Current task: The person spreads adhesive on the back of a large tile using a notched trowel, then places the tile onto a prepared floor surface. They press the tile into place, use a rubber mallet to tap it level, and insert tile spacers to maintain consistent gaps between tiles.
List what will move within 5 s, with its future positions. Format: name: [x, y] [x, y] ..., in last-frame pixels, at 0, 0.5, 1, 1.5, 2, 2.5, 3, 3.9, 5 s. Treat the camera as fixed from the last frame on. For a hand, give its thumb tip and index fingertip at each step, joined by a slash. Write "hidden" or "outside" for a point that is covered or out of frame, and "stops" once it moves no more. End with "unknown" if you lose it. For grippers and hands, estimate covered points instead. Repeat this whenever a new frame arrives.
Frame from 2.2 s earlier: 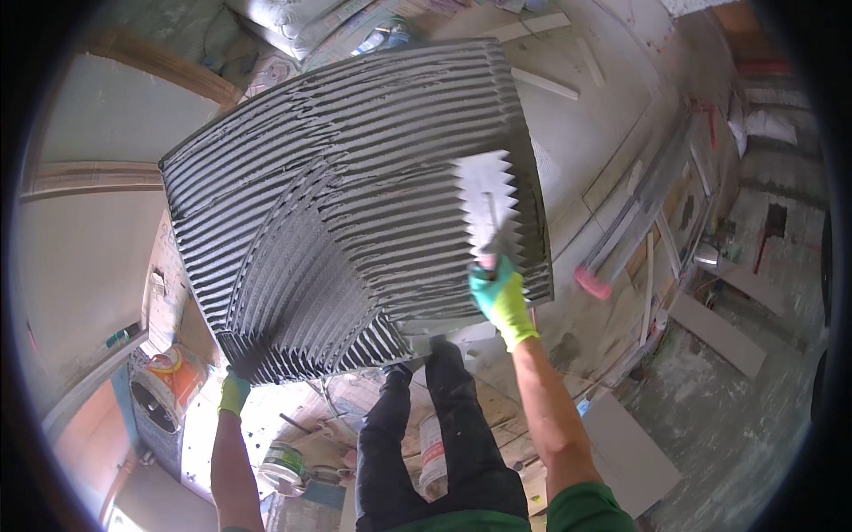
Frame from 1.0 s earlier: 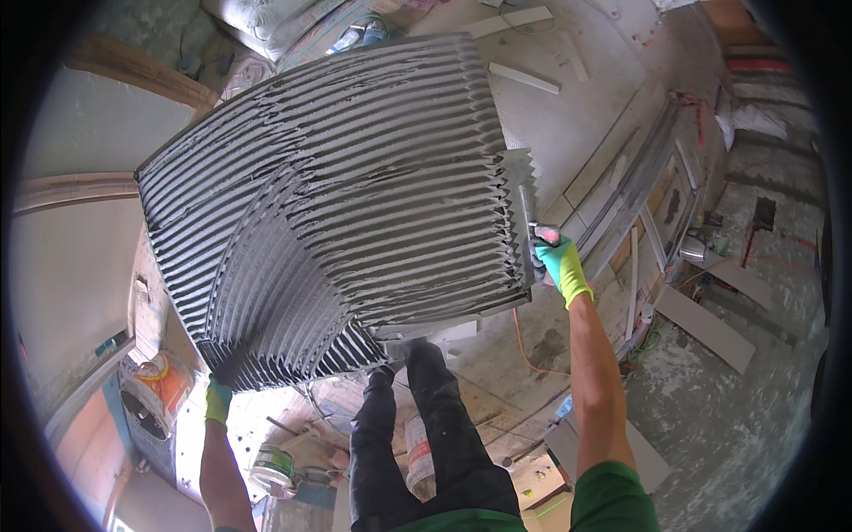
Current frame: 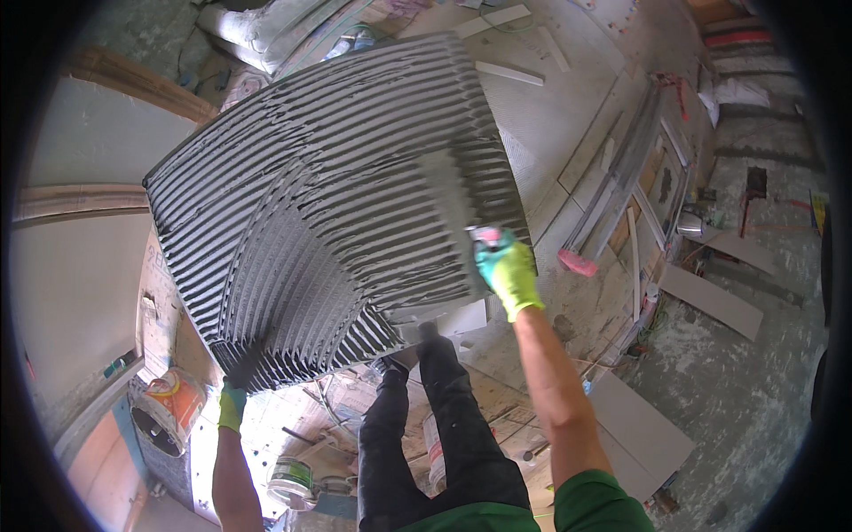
notched trowel with pink handle: [459, 219] [431, 287] [460, 240] [303, 218] [396, 229] [387, 334] [368, 364] [328, 355] [415, 316]
left hand: [237, 389]/[235, 371] [233, 385]/[233, 373] [243, 392]/[238, 378] [255, 396]/[240, 380] [250, 385]/[244, 367] [248, 385]/[244, 368] [256, 400]/[249, 389] [421, 493]/[418, 483] [430, 425]/[415, 412]
right hand: [481, 242]/[486, 239] [417, 317]/[429, 301] [434, 254]/[440, 258] [294, 264]/[303, 264] [428, 305]/[418, 281] [394, 369]/[394, 357] [374, 402]/[371, 390] [331, 401]/[339, 391] [423, 324]/[426, 325]

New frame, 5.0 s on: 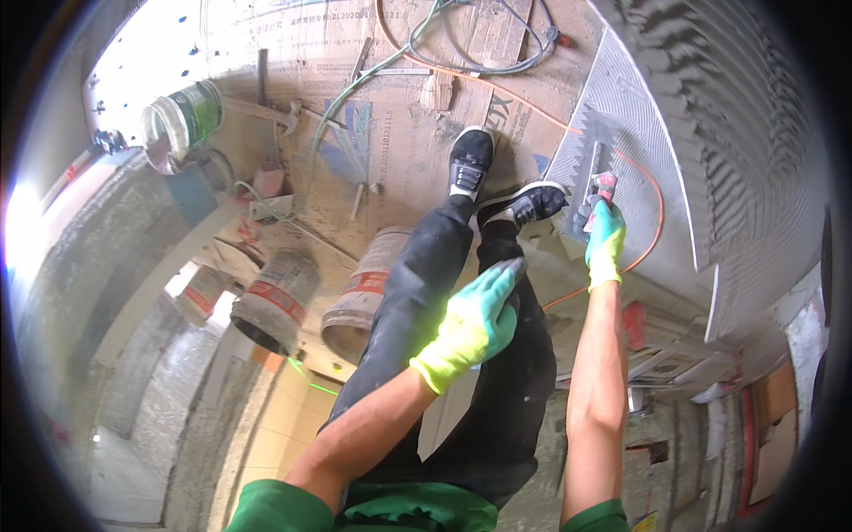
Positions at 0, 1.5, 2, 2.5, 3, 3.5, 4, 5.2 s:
large notched-corner floor tile: [732, 133] [732, 133] [755, 103] [686, 105] [700, 245] hidden hidden hidden
notched trowel with pink handle: [592, 180] hidden hidden hidden hidden [633, 112] stops
left hand: [503, 297]/[519, 263] outside outside [290, 53]/[302, 84] [148, 195]/[179, 216] unknown
right hand: [596, 198]/[590, 199] [683, 335]/[680, 318] [709, 322]/[698, 306] [650, 344]/[642, 335] [642, 411]/[629, 400] unknown

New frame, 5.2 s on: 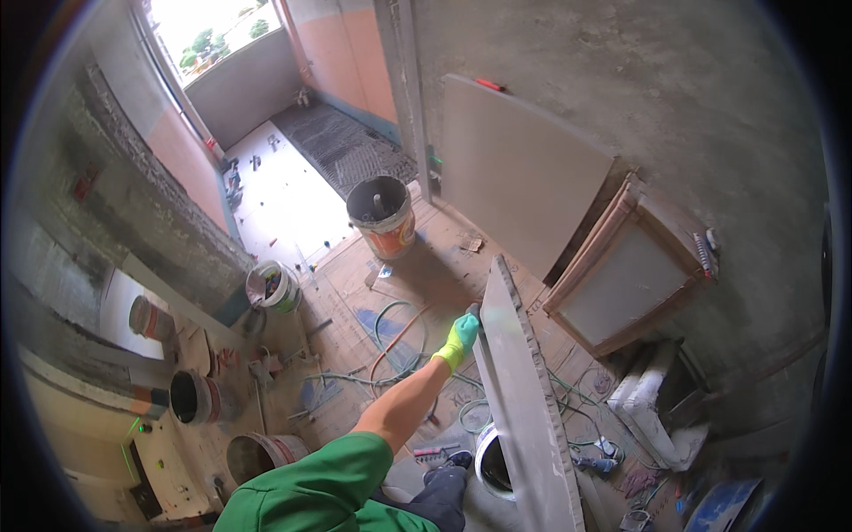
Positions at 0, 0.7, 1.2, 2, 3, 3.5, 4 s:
large notched-corner floor tile: [530, 406] [529, 405] [495, 372] [382, 247] [313, 204] [310, 160] [344, 163]
left hand: [476, 315]/[483, 313] [436, 342]/[438, 344] [360, 331]/[361, 310] [233, 167]/[243, 163] [253, 124]/[261, 127] [250, 104]/[252, 105] [291, 106]/[289, 115]
right hand: [589, 472]/[588, 470] [559, 431]/[556, 430] [502, 347]/[501, 348] [408, 252]/[410, 259] [400, 218]/[402, 223] [378, 167]/[374, 166] [386, 193]/[384, 196]

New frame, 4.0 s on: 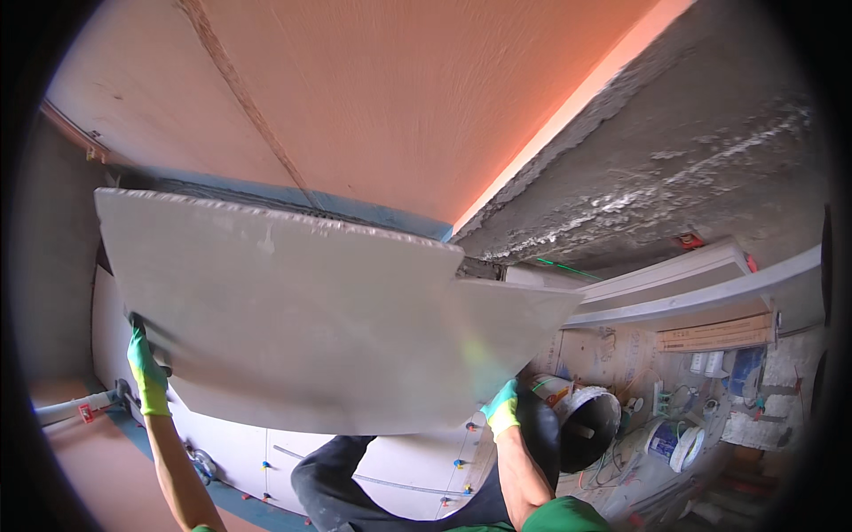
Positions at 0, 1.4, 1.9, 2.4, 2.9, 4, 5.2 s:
large notched-corner floor tile: [326, 326] [387, 322] [387, 318] [385, 316] [390, 316] [387, 315] [389, 296]
left hand: [133, 321]/[142, 326] [272, 276]/[272, 286] [277, 265]/[277, 275] [277, 264]/[277, 274] [284, 268]/[280, 276] [279, 268]/[274, 276] [335, 315]/[340, 293]
right hand: [507, 372]/[491, 369] [489, 348]/[490, 363] [484, 346]/[487, 357] [481, 344]/[484, 354] [485, 344]/[491, 355] [487, 336]/[491, 352] [389, 523]/[385, 528]

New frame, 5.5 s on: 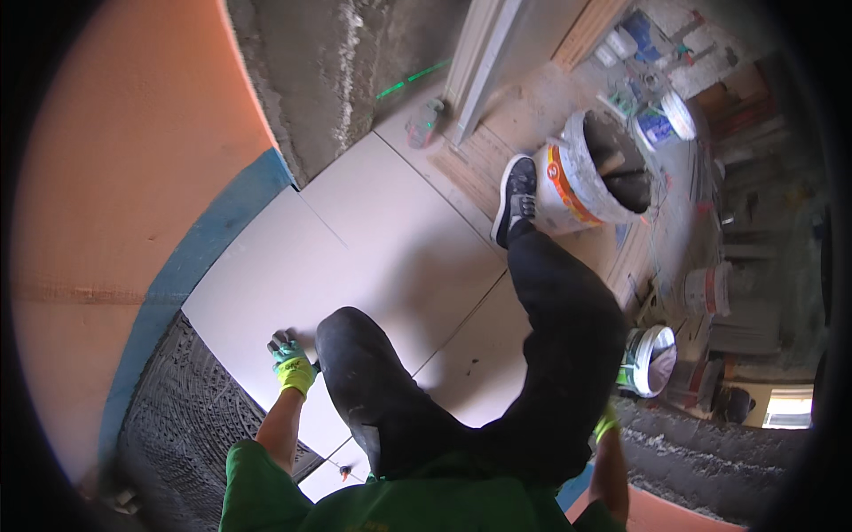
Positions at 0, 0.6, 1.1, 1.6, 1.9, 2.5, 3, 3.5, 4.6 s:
left hand: [318, 363]/[287, 328] [316, 371]/[286, 345] [357, 374]/[307, 352] [364, 370]/[322, 350] [387, 369]/[362, 349] [319, 425]/[307, 410] [316, 406]/[295, 394] [353, 391]/[334, 376] [345, 395]/[330, 377]
right hand: [573, 406]/[576, 411] [474, 307]/[472, 294] [405, 264]/[394, 250] [422, 255]/[408, 245] [422, 231]/[415, 221] [401, 230]/[388, 220] [426, 247]/[413, 239] [458, 218]/[419, 238] [468, 319]/[457, 315]

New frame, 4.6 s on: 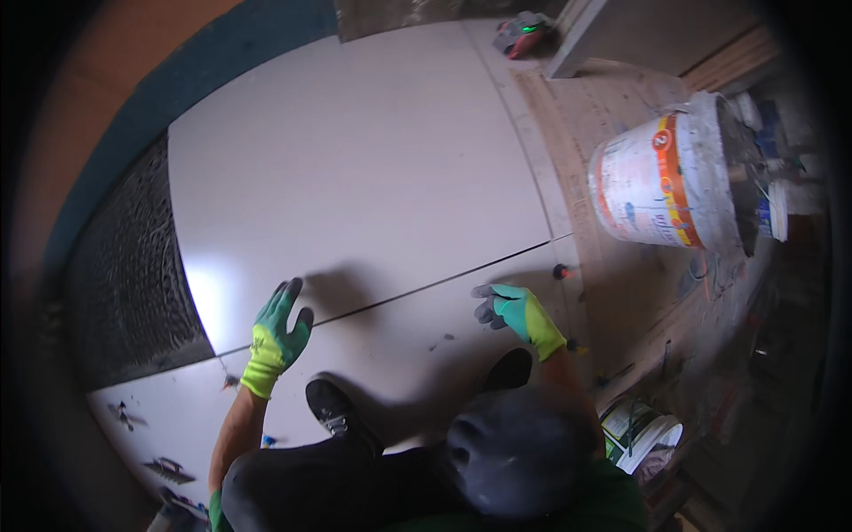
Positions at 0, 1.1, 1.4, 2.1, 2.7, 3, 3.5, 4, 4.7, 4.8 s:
blue cordless tile vibrator with suction cup: [249, 531] [249, 531] [249, 531] [249, 531] [249, 531] [249, 531] [258, 529] [275, 528] [203, 450] [175, 400]
left hand: [304, 313]/[295, 282] [323, 369]/[303, 344] [299, 458]/[277, 453] [325, 482]/[313, 491] [315, 508]/[315, 499] [269, 528]/[257, 506] outside [299, 531]/[298, 529] [230, 492]/[206, 481] [199, 452]/[166, 427]
right hand: [498, 292]/[486, 281] [474, 253]/[473, 256] [425, 159]/[411, 144] [238, 200]/[241, 187] [240, 194]/[249, 186] [252, 190]/[259, 179] [245, 170]/[260, 163] [195, 164]/[200, 200] [374, 166]/[368, 150] [427, 175]/[417, 159]

